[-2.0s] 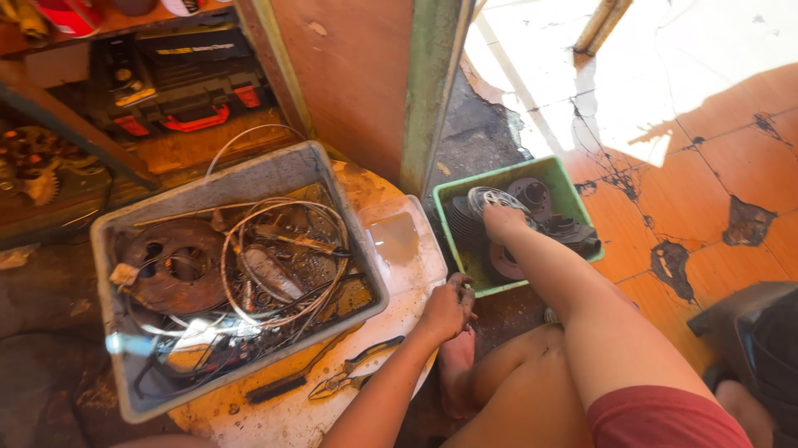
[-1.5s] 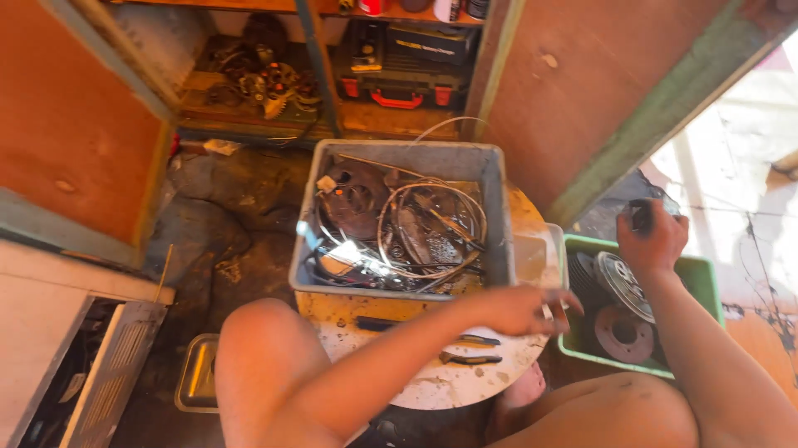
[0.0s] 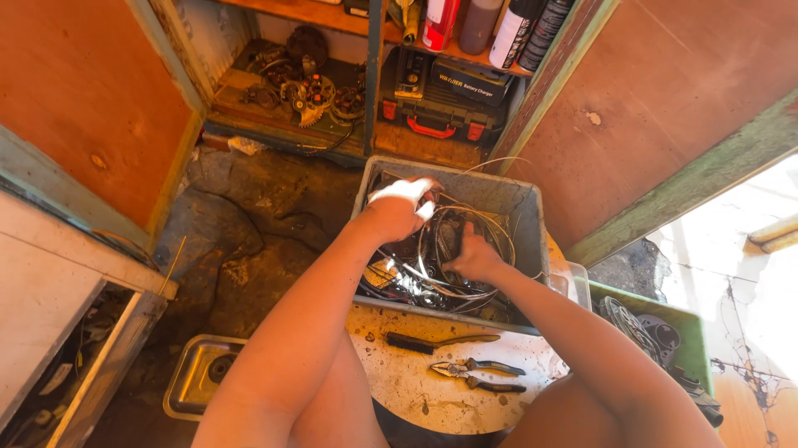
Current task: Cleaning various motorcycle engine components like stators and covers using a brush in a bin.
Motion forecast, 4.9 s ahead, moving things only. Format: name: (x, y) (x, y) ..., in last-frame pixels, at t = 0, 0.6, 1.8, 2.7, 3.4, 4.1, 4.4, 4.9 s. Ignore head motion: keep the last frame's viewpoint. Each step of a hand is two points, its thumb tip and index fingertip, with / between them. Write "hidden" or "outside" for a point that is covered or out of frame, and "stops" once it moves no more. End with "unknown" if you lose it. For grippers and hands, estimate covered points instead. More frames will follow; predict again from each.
black-handled paintbrush: hidden (493, 236) (499, 217) (484, 252) (517, 266) (547, 232) (638, 232) (589, 268)
elongated metal cover: (448, 240) (468, 237) (464, 224) (424, 234) (438, 246) (448, 237) stops
coiled metal cable: (466, 253) (479, 237) (470, 252) stops
left hand: (427, 209)/(436, 190) (444, 258)/(435, 230) (465, 208)/(460, 210) (409, 235)/(407, 237) (444, 235)/(436, 217) (455, 237)/(435, 218) (457, 228)/(440, 211) (461, 229)/(446, 214)
right hand: (437, 273)/(466, 232) (478, 254)/(493, 233) (490, 223)/(486, 204) (487, 272)/(501, 260) (522, 279)/(524, 254) (547, 242)/(549, 230) (620, 238)/(630, 221) (589, 260)/(589, 256)

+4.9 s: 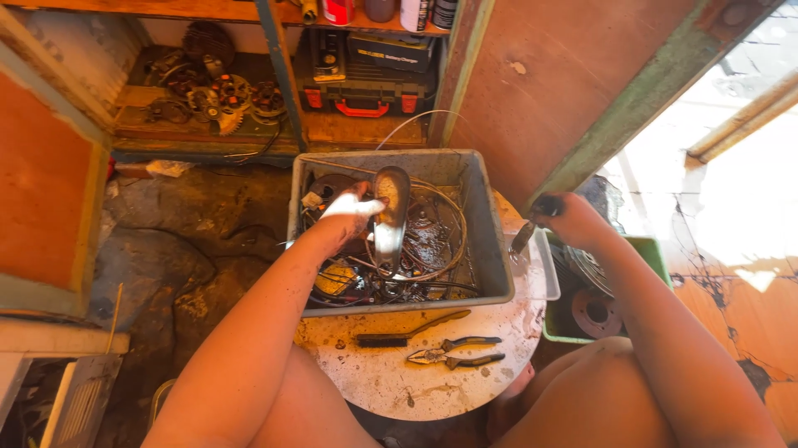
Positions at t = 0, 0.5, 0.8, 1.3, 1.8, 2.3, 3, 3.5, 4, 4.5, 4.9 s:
black-handled paintbrush: (534, 223) (513, 177) (446, 198) (436, 209) (436, 218) (434, 211) (399, 262) (480, 180) (522, 222) (436, 195) (438, 206)
elongated metal cover: (389, 218) (392, 224) (402, 236) (394, 242) (395, 246) (394, 238) (375, 199) (377, 215) (377, 219) (384, 212) (376, 208)
left hand: (395, 213)/(380, 199) (388, 212)/(373, 189) (396, 233)/(388, 214) (387, 237)/(385, 213) (386, 245)/(384, 230) (390, 234)/(385, 214) (365, 190)/(353, 171) (367, 203)/(360, 178) (370, 211)/(365, 191) (383, 197)/(388, 167) (381, 187)/(379, 169)
right hand: (531, 215)/(532, 210) (520, 171)/(520, 169) (444, 201)/(439, 199) (431, 209)/(428, 205) (433, 220)/(428, 219) (431, 216)/(428, 214) (402, 274)/(395, 262) (475, 182)/(475, 181) (513, 220)/(519, 221) (445, 210)/(434, 198) (452, 219)/(440, 208)

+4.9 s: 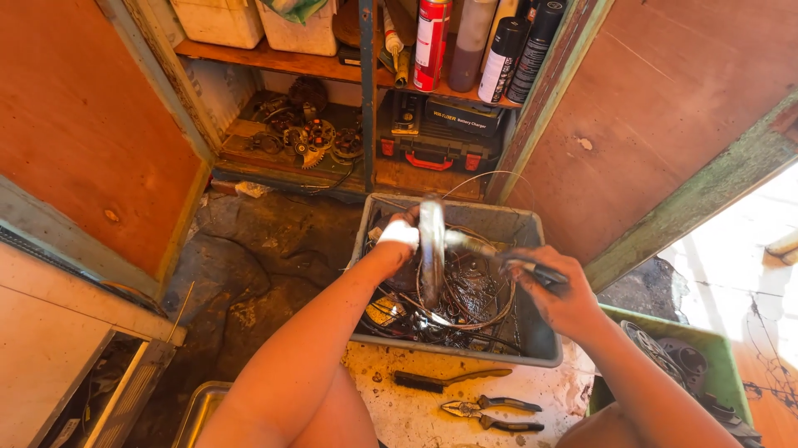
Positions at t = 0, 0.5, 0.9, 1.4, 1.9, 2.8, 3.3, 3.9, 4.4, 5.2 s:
black-handled paintbrush: (501, 256) (499, 247) (473, 291) (473, 298) (503, 246) (491, 273) (480, 285) (501, 270) (490, 264) (586, 299)
elongated metal cover: (431, 253) (435, 263) (432, 252) (423, 243) (438, 259) (448, 257) (439, 248) (453, 241) (443, 229) (454, 266)
left hand: (439, 234)/(440, 218) (433, 240)/(432, 232) (426, 235)/(417, 234) (411, 223)/(399, 225) (438, 240)/(433, 235) (434, 238)/(440, 227) (416, 224)/(424, 218) (405, 220)/(405, 223) (420, 223)/(435, 227) (467, 289)/(460, 231)
right hand: (514, 270)/(503, 259) (510, 265)/(503, 261) (479, 306)/(469, 299) (477, 311)/(468, 305) (513, 247)/(501, 240) (465, 276)/(464, 272) (459, 275)/(448, 285) (481, 260)/(477, 280) (470, 272)/(476, 270) (585, 284)/(585, 284)

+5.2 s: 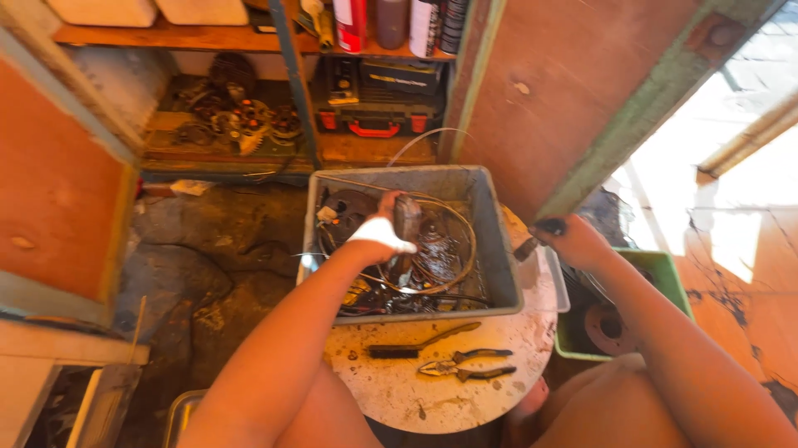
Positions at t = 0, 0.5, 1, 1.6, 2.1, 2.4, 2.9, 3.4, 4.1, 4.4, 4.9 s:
black-handled paintbrush: (536, 240) (516, 190) (447, 226) (448, 217) (440, 230) (438, 225) (462, 205) (452, 205) (432, 220) (423, 250) (408, 270)
elongated metal cover: (405, 230) (405, 233) (402, 232) (401, 234) (409, 233) (407, 234) (401, 235) (400, 231) (381, 228) stops
left hand: (421, 252)/(406, 194) (415, 255)/(402, 196) (409, 259)/(400, 198) (415, 256)/(391, 207) (406, 256)/(405, 195) (408, 257)/(405, 196) (412, 249)/(400, 195) (387, 204)/(397, 201) (372, 172)/(376, 190) (386, 167)/(388, 181) (350, 171)/(364, 180)
right hand: (533, 226)/(534, 226) (516, 184)/(514, 192) (441, 234)/(436, 226) (446, 228)/(443, 219) (437, 239)/(435, 233) (445, 229)/(438, 224) (450, 209)/(451, 206) (457, 208)/(447, 199) (445, 229)/(432, 223) (432, 258)/(422, 254) (410, 281)/(406, 273)

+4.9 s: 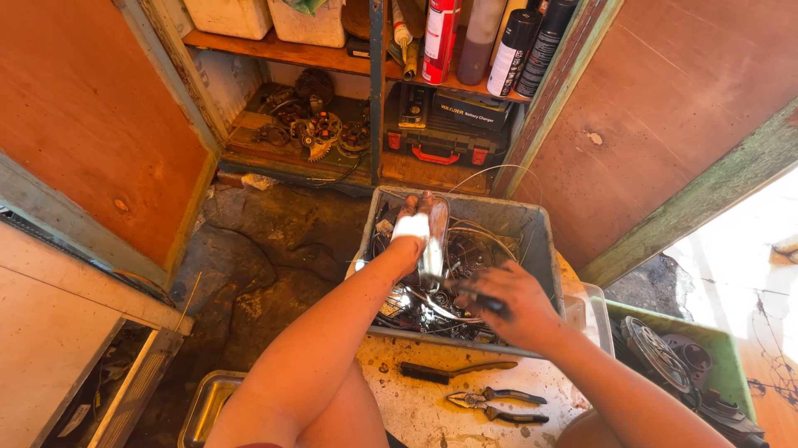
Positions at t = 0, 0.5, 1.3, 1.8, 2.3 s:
black-handled paintbrush: (466, 294) (468, 307) (497, 266) (529, 251) (543, 230)
elongated metal cover: (434, 244) (439, 243) (433, 227) (433, 229) (438, 256)
left hand: (417, 190)/(426, 201) (441, 205)/(434, 206) (410, 177)/(408, 196) (408, 177)/(415, 194) (446, 204)/(447, 209)
right hand: (467, 305)/(464, 296) (465, 316)/(457, 304) (499, 274)/(497, 270) (533, 239)/(523, 249) (553, 230)/(544, 230)

